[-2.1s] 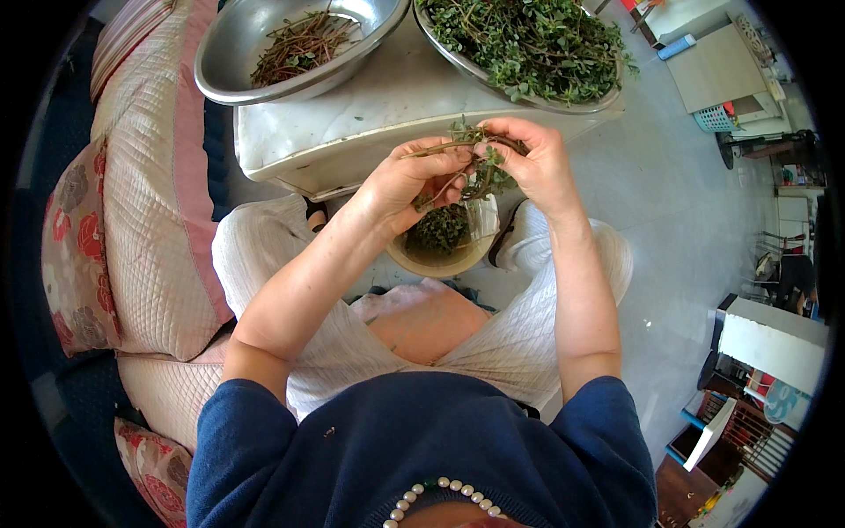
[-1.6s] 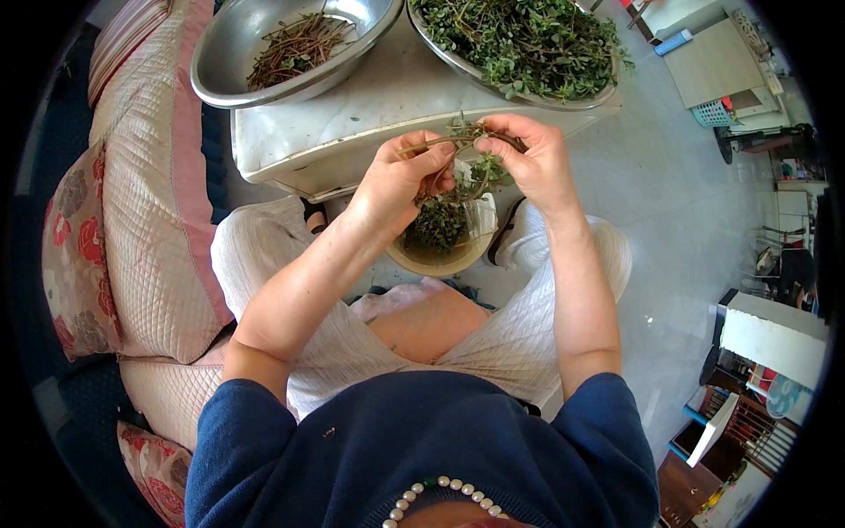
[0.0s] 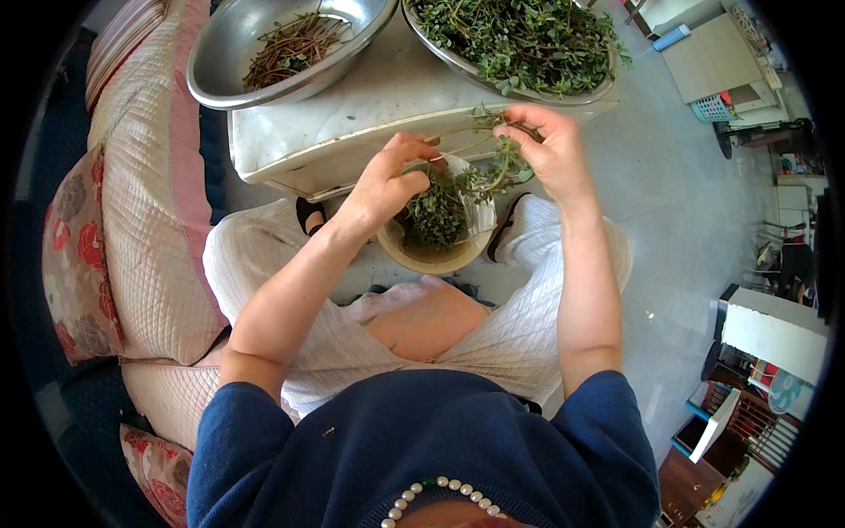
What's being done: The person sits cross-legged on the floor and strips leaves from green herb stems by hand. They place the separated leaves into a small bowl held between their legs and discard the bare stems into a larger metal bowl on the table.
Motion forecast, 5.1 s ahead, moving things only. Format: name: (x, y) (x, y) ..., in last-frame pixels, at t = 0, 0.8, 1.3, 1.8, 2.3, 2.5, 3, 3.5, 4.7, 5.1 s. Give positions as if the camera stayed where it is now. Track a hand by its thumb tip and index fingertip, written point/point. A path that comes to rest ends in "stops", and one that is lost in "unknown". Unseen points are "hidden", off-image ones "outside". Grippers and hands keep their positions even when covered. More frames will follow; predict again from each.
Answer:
leafy green herb sprig: (502, 153) (472, 159) (479, 155) (489, 152) (479, 150) (472, 153) (464, 158) (500, 145) (497, 148) (508, 145)
left hand: (421, 181)/(438, 163) (445, 153)/(446, 150) (443, 155)/(446, 149) (387, 103)/(395, 90) (380, 120)/(393, 103) (454, 158)/(454, 144) (449, 150)/(451, 144) (408, 170)/(419, 158) (447, 184)/(448, 203) (431, 182)/(443, 171)
right hand: (499, 130)/(497, 121) (469, 145)/(464, 134) (484, 136)/(475, 125) (497, 131)/(489, 121) (488, 128)/(480, 124) (474, 134)/(469, 129) (469, 138)/(466, 137) (505, 121)/(503, 121) (506, 123)/(503, 121) (515, 117)/(508, 116)

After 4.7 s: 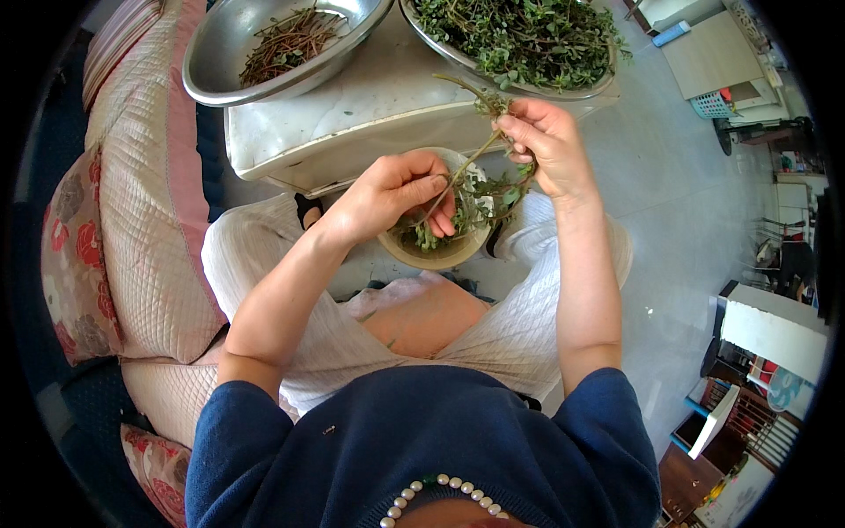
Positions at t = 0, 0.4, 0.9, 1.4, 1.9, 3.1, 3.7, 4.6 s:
leafy green herb sprig: (496, 143) (507, 141) (495, 153) (497, 141) (516, 134) (515, 131) (528, 125) (484, 142)
left hand: (445, 180)/(447, 198) (430, 177)/(442, 167) (470, 181)/(496, 178) (469, 173)/(474, 190) (438, 186)/(452, 198) (435, 211)/(445, 225) (425, 183)/(424, 186) (459, 166)/(465, 165)
right hand: (506, 118)/(502, 116) (515, 112)/(508, 111) (500, 115)/(494, 115) (502, 113)/(498, 113) (526, 100)/(521, 101) (528, 105)/(528, 106) (542, 107)/(541, 98) (486, 123)/(484, 120)

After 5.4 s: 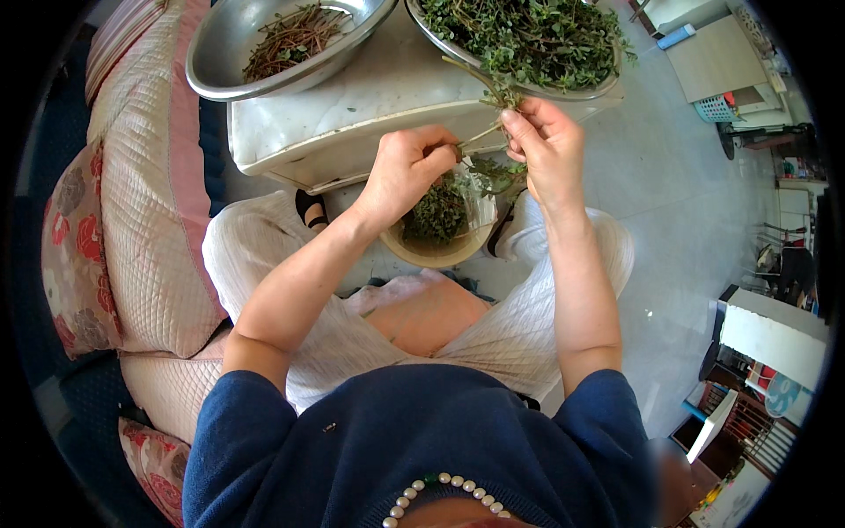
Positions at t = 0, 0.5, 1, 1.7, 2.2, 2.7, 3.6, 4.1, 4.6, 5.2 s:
leafy green herb sprig: (502, 132) (509, 128) (539, 118) (498, 133) (472, 147) (529, 124) (489, 158) (486, 167) (497, 170) (486, 158)
left hand: (451, 151)/(455, 155) (449, 150)/(455, 154) (401, 99)/(413, 95) (448, 153)/(455, 141) (456, 134)/(456, 129) (443, 153)/(436, 154) (430, 144)/(437, 128) (445, 159)/(453, 145) (404, 131)/(408, 123) (450, 162)/(456, 159)
right hand: (507, 112)/(504, 110) (519, 108)/(516, 106) (554, 99)/(551, 98) (504, 113)/(505, 111) (476, 123)/(476, 115) (540, 97)/(539, 99) (462, 165)/(466, 157) (461, 160)/(463, 150) (472, 162)/(471, 151) (461, 147)/(464, 144)

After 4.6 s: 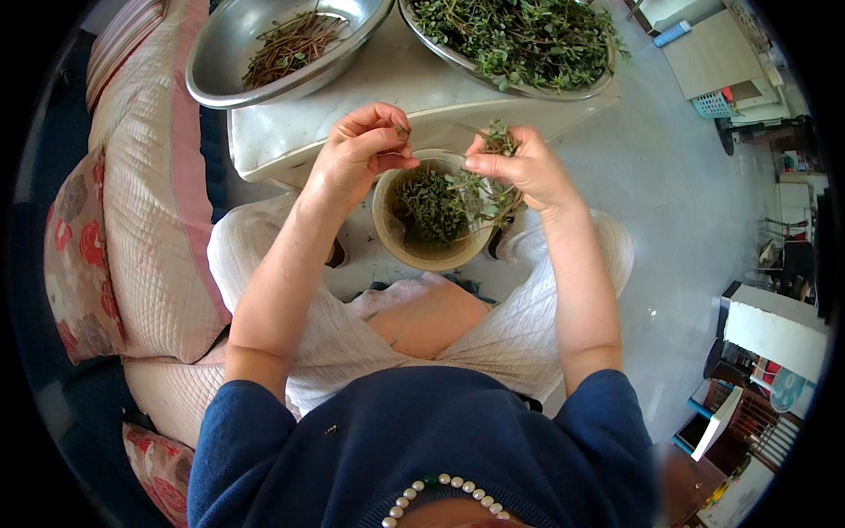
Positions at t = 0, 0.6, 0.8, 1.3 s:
left hand: (401, 136)/(404, 127) (447, 165)/(453, 162) (438, 163)/(443, 161) (426, 171)/(444, 143)
right hand: (468, 164)/(468, 154) (458, 150)/(461, 147) (457, 151)/(460, 146) (466, 149)/(471, 147)

